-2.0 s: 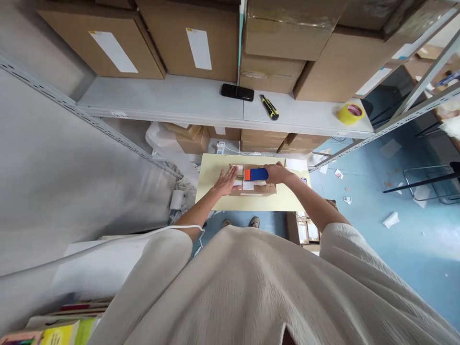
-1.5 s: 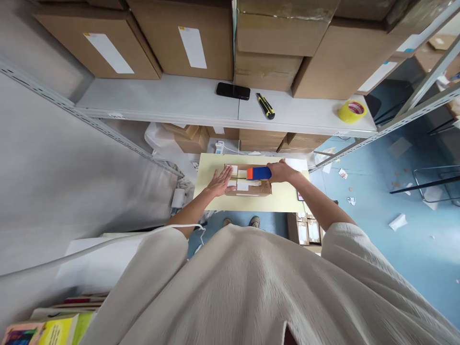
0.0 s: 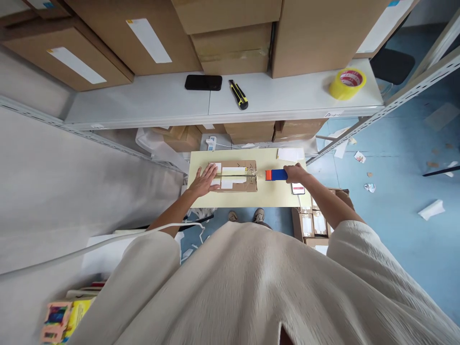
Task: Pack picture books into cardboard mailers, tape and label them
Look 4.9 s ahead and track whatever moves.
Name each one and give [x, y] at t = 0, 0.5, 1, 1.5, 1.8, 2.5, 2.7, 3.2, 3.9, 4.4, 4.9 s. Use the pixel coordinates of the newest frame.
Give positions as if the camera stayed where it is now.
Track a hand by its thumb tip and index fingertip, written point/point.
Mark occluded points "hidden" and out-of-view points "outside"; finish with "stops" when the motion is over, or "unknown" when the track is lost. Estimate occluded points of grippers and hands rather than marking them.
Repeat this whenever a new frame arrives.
blue and orange tape dispenser: [277, 174] [266, 174] [272, 180] [277, 177] [275, 176] [273, 182] [273, 182] [273, 182] [276, 176] [278, 177] [272, 167]
right hand: [290, 181]/[285, 175] [275, 181]/[271, 173] [271, 189]/[276, 181] [279, 183]/[280, 182] [272, 180]/[275, 177] [248, 190]/[250, 175] [249, 185]/[253, 172] [249, 170]/[254, 163] [272, 181]/[276, 178] [275, 183]/[276, 181] [279, 171]/[278, 173]

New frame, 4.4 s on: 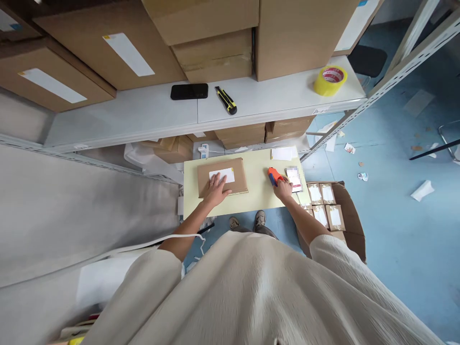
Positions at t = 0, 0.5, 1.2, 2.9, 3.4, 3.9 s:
blue and orange tape dispenser: [275, 177] [269, 169] [229, 172] [232, 173] [247, 173] [271, 184]
left hand: [230, 190]/[226, 176] [230, 189]/[226, 176] [210, 170]/[209, 170] unknown
right hand: [273, 183]/[274, 182] [275, 172]/[275, 174] [239, 170]/[244, 173] [236, 184]/[242, 174] [248, 184]/[256, 176] [267, 194]/[275, 189]

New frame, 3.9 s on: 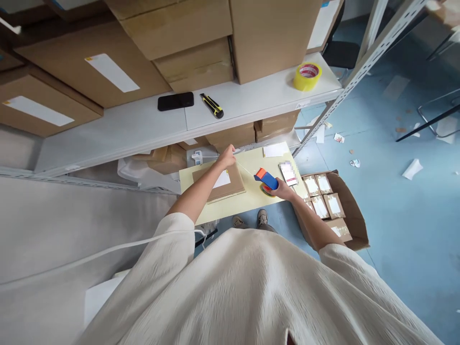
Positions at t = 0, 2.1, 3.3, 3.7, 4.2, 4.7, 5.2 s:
blue and orange tape dispenser: [267, 180] [262, 197] [263, 191] stops
right hand: [264, 190]/[271, 185] [264, 208]/[265, 202] [265, 199]/[265, 196] stops

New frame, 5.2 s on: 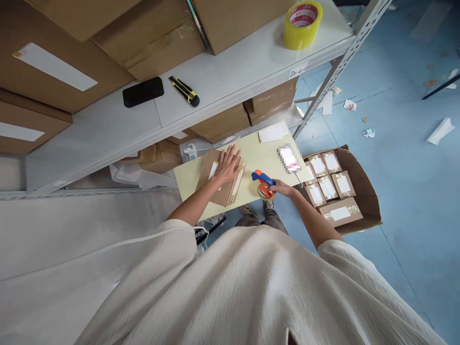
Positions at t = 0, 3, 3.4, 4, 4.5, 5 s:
brown cardboard mailer with white labels: [220, 176] [217, 167] [210, 168] [214, 170] stops
blue and orange tape dispenser: [264, 182] [259, 177] [265, 187] [258, 186] [253, 185] [253, 182]
left hand: [240, 167]/[241, 151] [245, 174]/[238, 153] [238, 167]/[227, 149] [239, 155]/[225, 147] [235, 161]/[227, 147] [238, 188]/[243, 166]

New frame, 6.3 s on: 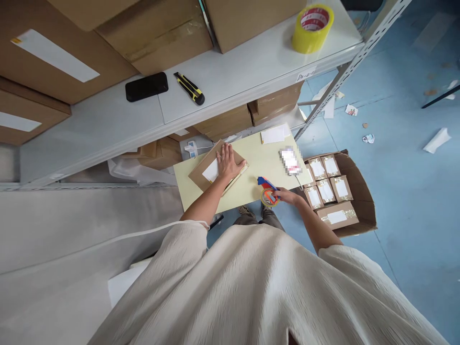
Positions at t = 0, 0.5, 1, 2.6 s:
blue and orange tape dispenser: [268, 190] [263, 187] [258, 183] hidden
left hand: [245, 162]/[231, 144] [240, 160]/[229, 146] [238, 177]/[243, 162] [245, 184]/[247, 164]

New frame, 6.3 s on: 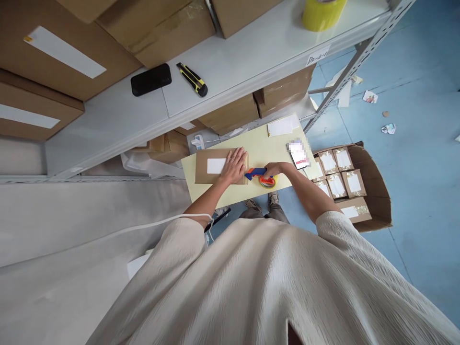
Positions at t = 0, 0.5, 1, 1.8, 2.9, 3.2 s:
blue and orange tape dispenser: [262, 175] [261, 174] [272, 179] [257, 85] [246, 60] [246, 60]
left hand: [244, 166]/[247, 152] [244, 166]/[248, 152] [244, 163]/[247, 149] [238, 159]/[237, 147] [198, 169]/[195, 161] [203, 171]/[198, 163]
right hand: [265, 182]/[267, 177] [266, 180]/[268, 175] [270, 187]/[276, 181] [263, 95]/[267, 89] [229, 152]/[234, 144] [230, 157]/[233, 150]

